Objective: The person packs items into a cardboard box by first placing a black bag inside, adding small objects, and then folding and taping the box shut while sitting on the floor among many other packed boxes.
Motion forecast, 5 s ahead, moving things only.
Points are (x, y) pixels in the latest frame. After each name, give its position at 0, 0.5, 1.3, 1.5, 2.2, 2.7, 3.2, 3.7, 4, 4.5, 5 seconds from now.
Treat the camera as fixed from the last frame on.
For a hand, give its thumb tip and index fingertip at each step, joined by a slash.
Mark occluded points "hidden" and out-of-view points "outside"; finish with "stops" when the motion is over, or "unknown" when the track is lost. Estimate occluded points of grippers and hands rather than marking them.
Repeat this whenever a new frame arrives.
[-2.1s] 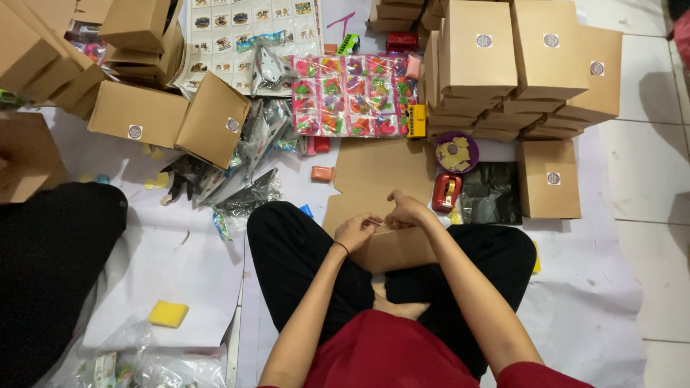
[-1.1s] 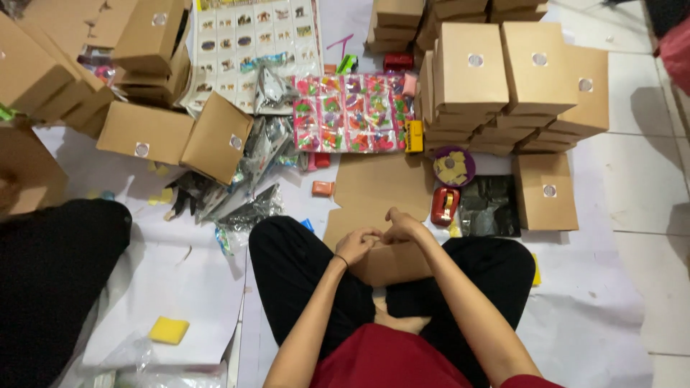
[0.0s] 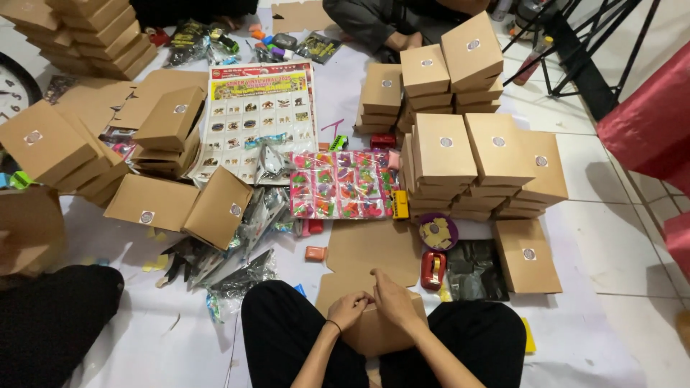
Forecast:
left hand: (364, 301)/(370, 302) (373, 306)/(372, 309) (374, 307)/(372, 310) (375, 308)/(373, 310) (375, 308)/(373, 311) (374, 307)/(376, 297) (371, 311)/(375, 299) (370, 317)/(368, 309) stops
right hand: (377, 288)/(375, 273) (378, 292)/(374, 278) (379, 296)/(379, 295) (380, 295)/(379, 291) (378, 294)/(379, 290) (378, 297)/(374, 289) (379, 301)/(379, 299) (379, 289)/(383, 292) (381, 297)/(383, 299) (379, 310)/(383, 307) (382, 314)/(387, 311)

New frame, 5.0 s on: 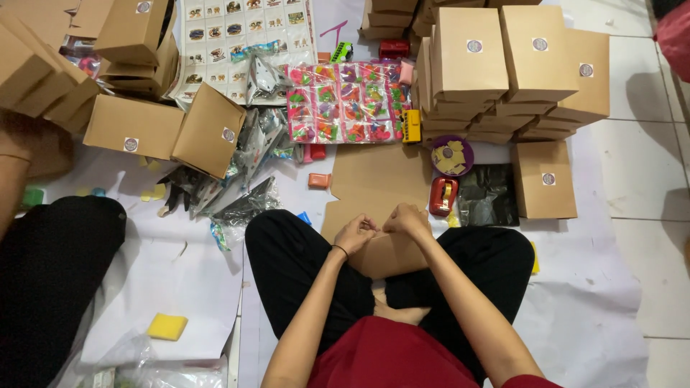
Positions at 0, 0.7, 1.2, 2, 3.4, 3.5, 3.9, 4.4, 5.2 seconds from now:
right hand: (386, 232)/(391, 229) (382, 233)/(388, 228) (385, 226)/(388, 225) (382, 234)/(388, 230) (388, 225)/(390, 202) (388, 225)/(390, 201) (381, 221)/(379, 197) (386, 232)/(384, 209) (386, 228)/(392, 227)

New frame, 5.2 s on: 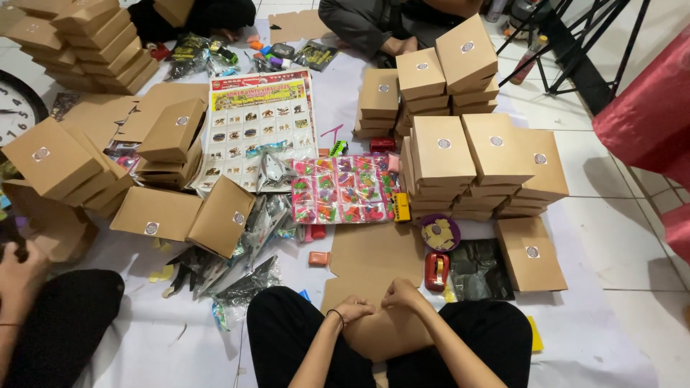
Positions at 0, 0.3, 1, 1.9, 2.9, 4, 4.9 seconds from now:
brown cardboard box: (388, 331) (388, 331) (388, 331) (387, 331) (389, 339) (387, 297) (386, 296)
left hand: (373, 312)/(372, 315) (374, 312)/(374, 314) (375, 312)/(374, 315) (374, 311)/(372, 314) (375, 323)/(372, 321) (353, 278)/(350, 282) (368, 259)/(364, 266)
right hand: (384, 305)/(389, 304) (384, 308)/(391, 307) (386, 308)/(389, 305) (387, 310)/(386, 280) (405, 329)/(407, 299) (413, 286)/(423, 285) (415, 291)/(427, 284)

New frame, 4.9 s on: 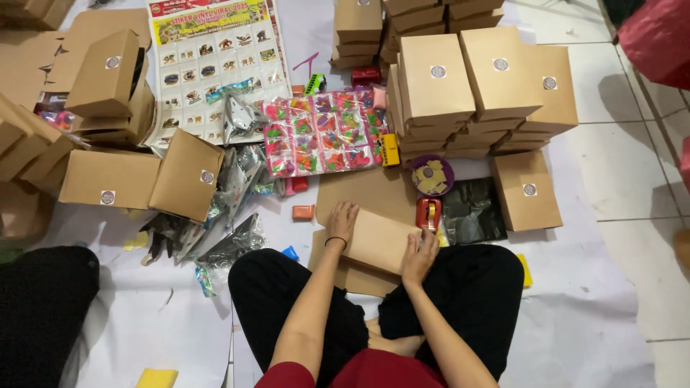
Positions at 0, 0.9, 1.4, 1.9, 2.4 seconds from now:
brown cardboard box: (379, 241) (377, 241) (375, 240) (379, 239) (363, 242)
left hand: (358, 204)/(355, 210) (360, 202)/(358, 206) (336, 224)/(322, 214) (338, 250)/(329, 247) (369, 240)/(335, 235)
right hand: (410, 234)/(422, 226) (394, 221)/(395, 220) (407, 226)/(412, 215) (413, 247)/(424, 237) (386, 263)/(390, 265)

